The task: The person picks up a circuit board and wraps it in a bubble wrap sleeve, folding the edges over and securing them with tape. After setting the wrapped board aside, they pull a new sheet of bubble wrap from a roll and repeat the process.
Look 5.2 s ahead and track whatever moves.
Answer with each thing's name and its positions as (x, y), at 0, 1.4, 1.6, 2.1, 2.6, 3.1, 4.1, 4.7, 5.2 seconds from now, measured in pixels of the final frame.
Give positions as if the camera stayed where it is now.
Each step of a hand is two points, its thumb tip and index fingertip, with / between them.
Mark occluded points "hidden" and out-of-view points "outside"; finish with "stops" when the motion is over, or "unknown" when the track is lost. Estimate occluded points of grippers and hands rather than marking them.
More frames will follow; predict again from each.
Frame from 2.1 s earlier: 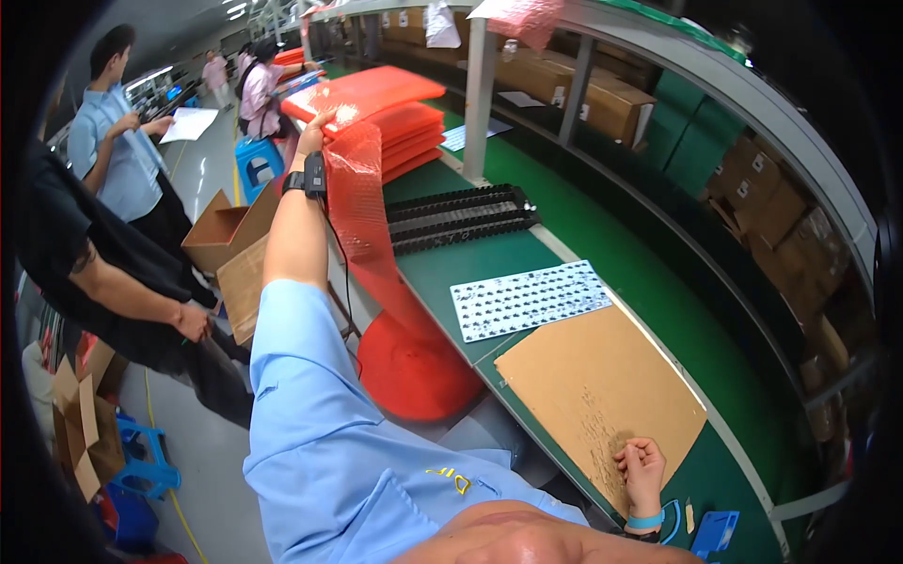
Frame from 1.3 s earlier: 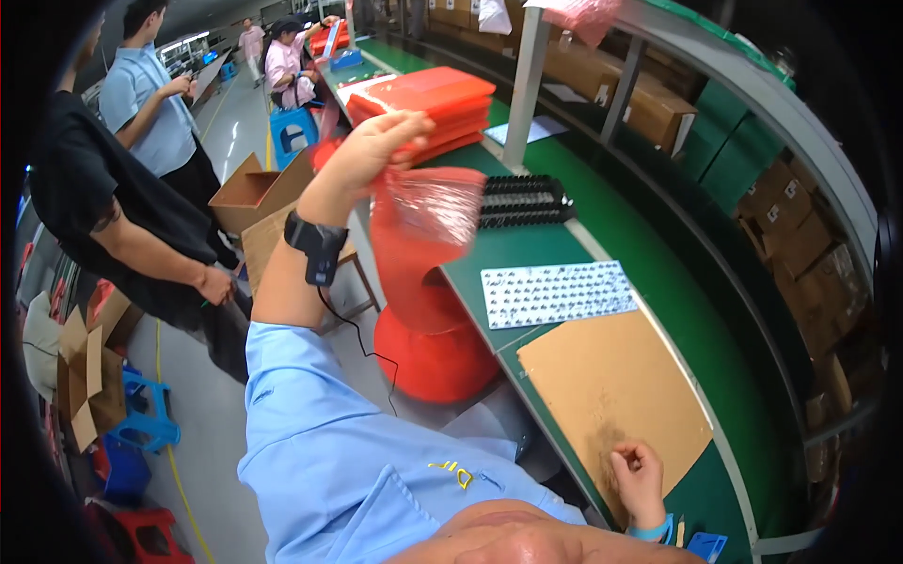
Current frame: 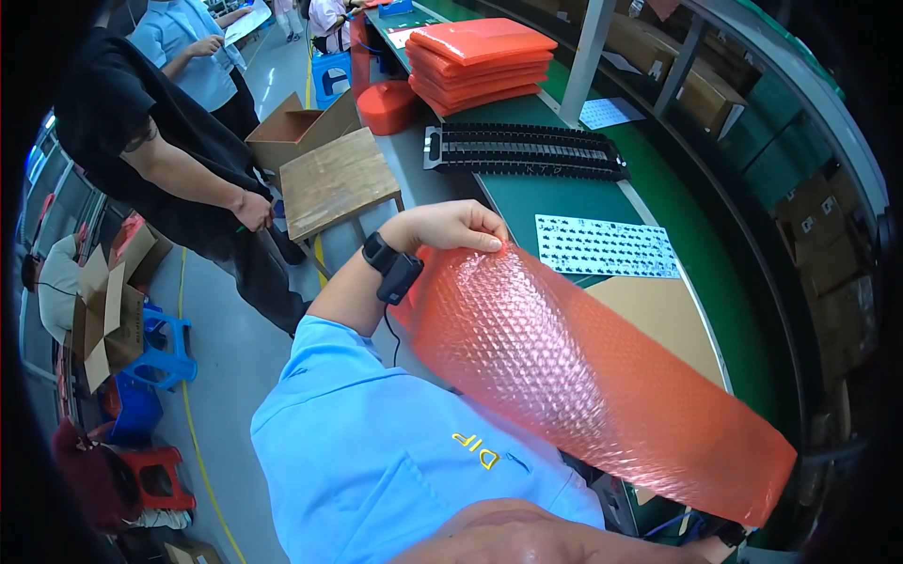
long red bubble wrap strip: (578, 374) (525, 303) (631, 249) (635, 372) (677, 398) (682, 381) (651, 377) (587, 387) (625, 365)
white keyboard circuit board: (608, 113) (608, 113) (608, 113) (608, 113) (608, 113) (672, 182) (760, 384) (723, 401) (744, 410)
left hand: (503, 254)/(501, 262) (489, 217)/(502, 211) (489, 187)/(500, 177) (445, 342)/(453, 329) (593, 387)/(604, 367) (645, 210)/(635, 173) (696, 362)/(692, 401) (709, 364)/(702, 351) (719, 322)/(723, 340)
right hand: (798, 444)/(801, 451) (682, 395)/(690, 381) (784, 347)/(789, 344) (677, 428)/(672, 417) (648, 420)/(663, 398) (603, 416)/(645, 379) (702, 412)/(703, 385) (676, 426)/(681, 406) (657, 425)/(660, 407)

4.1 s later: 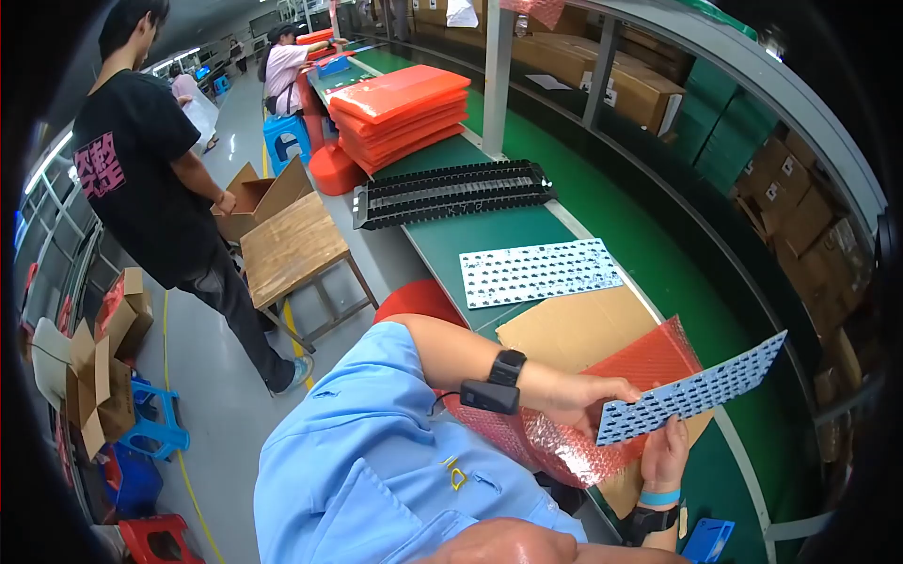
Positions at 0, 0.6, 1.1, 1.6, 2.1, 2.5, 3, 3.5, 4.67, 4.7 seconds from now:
long red bubble wrap strip: (600, 395) (555, 412) (570, 387) (702, 434) (678, 461) (678, 485) (637, 421) (627, 417) (624, 406) (624, 406)
white keyboard circuit board: (691, 392) (667, 395) (647, 387) (640, 384) (660, 388) (676, 426) (779, 375) (632, 400) (633, 389) (632, 389)
left hand: (644, 371)/(654, 409) (680, 362)/(671, 351) (668, 322)/(679, 339) (675, 334)/(692, 349) (676, 374)/(704, 354) (678, 416)/(714, 390) (557, 408)/(571, 398) (539, 416)/(558, 375) (546, 414)/(554, 406) (546, 415)/(554, 407)
right hand: (673, 416)/(671, 388) (649, 436)/(652, 414) (623, 439)/(624, 421) (611, 435)/(607, 419) (699, 453)/(719, 446) (754, 423)/(751, 402) (818, 393)/(820, 378) (572, 441)/(597, 413) (575, 437)/(583, 432) (576, 438)/(584, 433)

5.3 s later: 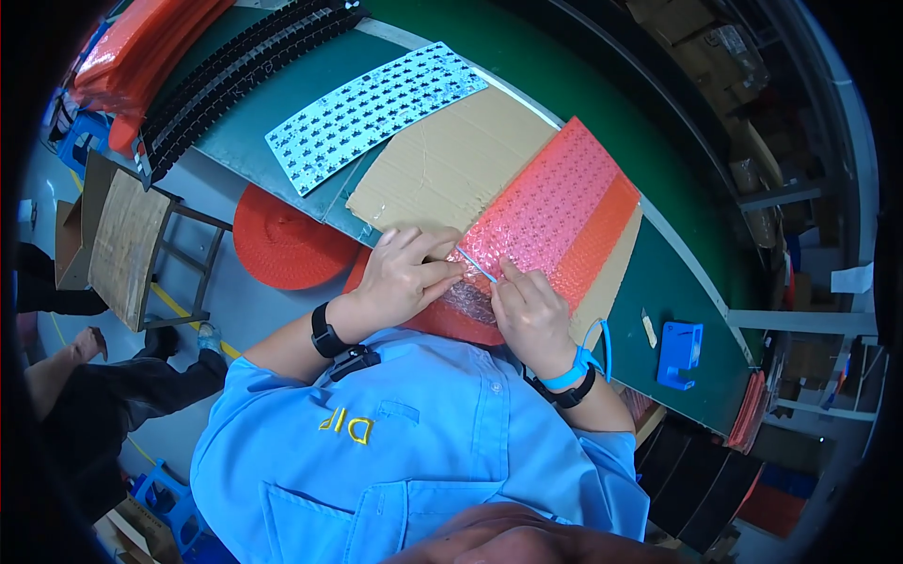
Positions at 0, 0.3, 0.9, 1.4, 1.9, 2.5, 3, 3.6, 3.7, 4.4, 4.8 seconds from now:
long red bubble wrap strip: (543, 226) (544, 220) (549, 228) (595, 174) (573, 178) (544, 289) (563, 279) (562, 279) (566, 277) (567, 281) (574, 278)
white keyboard circuit board: (543, 204) (548, 198) (572, 212) (636, 196) (636, 196) hidden hidden hidden hidden hidden hidden
white keyboard circuit board: (374, 113) (374, 113) (398, 94) (584, 246) (595, 247) (539, 206) (532, 206) (536, 212) stops
left hand: (453, 277)/(457, 268) (448, 280)/(447, 271) (349, 167)/(331, 97) (481, 277)/(495, 210) (447, 242)/(462, 232) (451, 242)/(463, 222) (455, 249)/(472, 225) (461, 261)/(472, 231) (462, 262)/(472, 236) (463, 261)/(481, 214) (460, 260)/(480, 215)
right hand: (498, 290)/(502, 287) (493, 286)/(489, 272) (479, 290)/(483, 268) (528, 290)/(521, 242) (576, 279)/(545, 248) (572, 209)/(567, 168) (572, 162)/(598, 139) (570, 164)/(598, 138) (571, 165)/(599, 138) (572, 164)/(594, 140) (580, 149)/(588, 143)

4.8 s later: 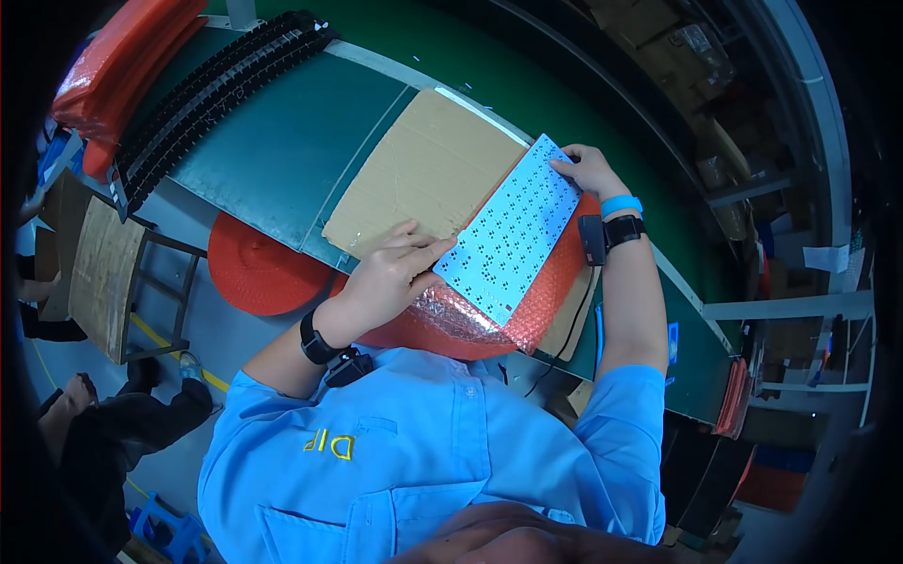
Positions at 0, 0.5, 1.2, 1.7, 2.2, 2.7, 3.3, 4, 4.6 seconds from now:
long red bubble wrap strip: (547, 289) (526, 319) (516, 309) (476, 329) (409, 298) (513, 281) (499, 284) (519, 263) (507, 264)
white keyboard circuit board: (511, 230) (601, 228) (710, 272) (717, 282) (672, 197) (717, 240) (725, 257) (518, 249) (504, 250)
left hand: (436, 280)/(454, 236) (428, 304)/(434, 263) (389, 298)/(400, 253) (240, 317)/(234, 299) (196, 378)/(191, 376) (442, 288)/(451, 247) (376, 276)/(371, 272) (442, 321)/(456, 310) (434, 331)/(447, 320)
right hand: (548, 162)/(556, 156) (695, 184)/(686, 145) (807, 267)/(807, 234) (808, 275)/(814, 241) (787, 193)/(784, 158) (822, 256)/(825, 207) (832, 289)/(837, 246) (464, 327)/(481, 300) (456, 331)/(470, 304)

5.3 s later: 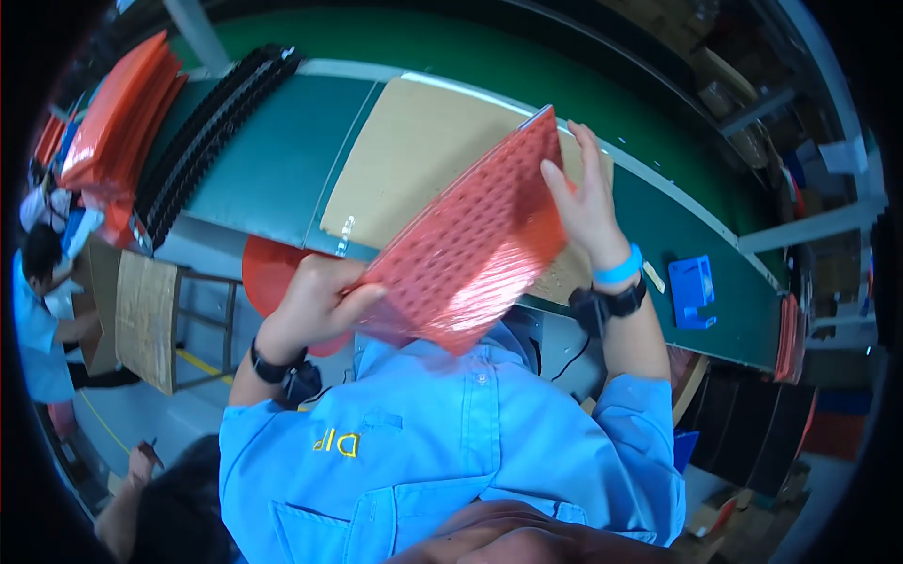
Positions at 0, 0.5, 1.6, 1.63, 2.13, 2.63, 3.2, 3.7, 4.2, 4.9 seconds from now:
long red bubble wrap strip: (466, 247) (432, 256) (409, 271) (414, 269) (481, 212) (531, 208) (471, 261) (472, 260) (447, 290) (417, 298)
white keyboard circuit board: (466, 226) (433, 232) (418, 252) (423, 250) (481, 187) (540, 180) stops
left hand: (382, 290)/(356, 296) (291, 282)/(281, 278) (304, 301)/(290, 293) (304, 301)/(290, 293) (387, 230)/(365, 242) (457, 221)/(426, 225) (335, 313)/(324, 295) (249, 233)/(257, 219) (195, 425)/(194, 413) (219, 442)/(222, 450)
right hand: (538, 168)/(553, 136) (547, 207)/(551, 188) (508, 236)/(522, 207) (512, 230)/(533, 199) (565, 131)/(572, 112) (467, 241)/(466, 198) (492, 240)/(477, 197) (498, 238)/(479, 196) unknown

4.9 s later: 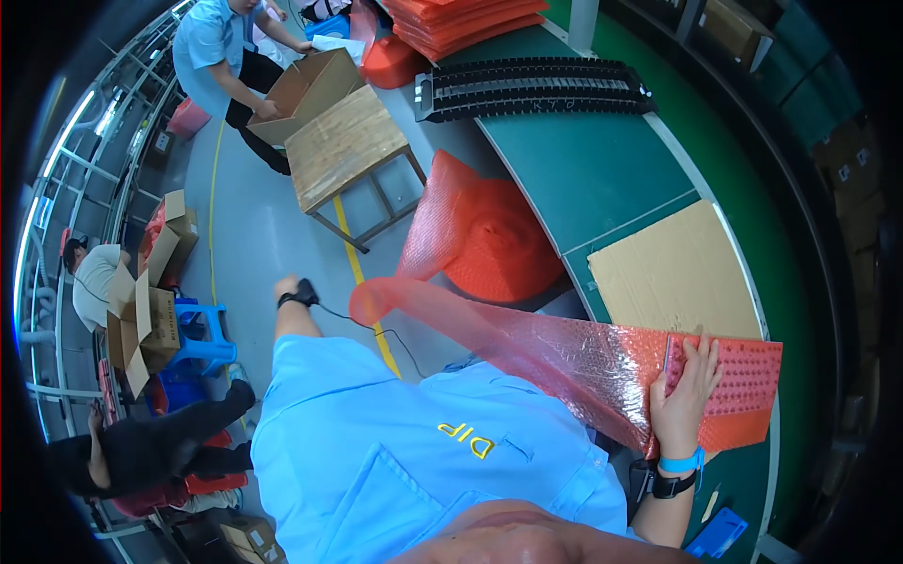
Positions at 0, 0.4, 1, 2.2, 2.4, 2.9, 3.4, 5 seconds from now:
long red bubble wrap strip: (578, 364) (590, 365) (596, 380) (574, 378) (582, 378) (584, 372) (596, 364) (622, 390)
left hand: (299, 275)/(294, 281) (491, 297)/(493, 274) (439, 346)/(435, 347) (453, 284)/(453, 277) (456, 278)/(453, 276) (449, 285)/(443, 286) (490, 271)/(489, 271) (651, 372)/(669, 358)

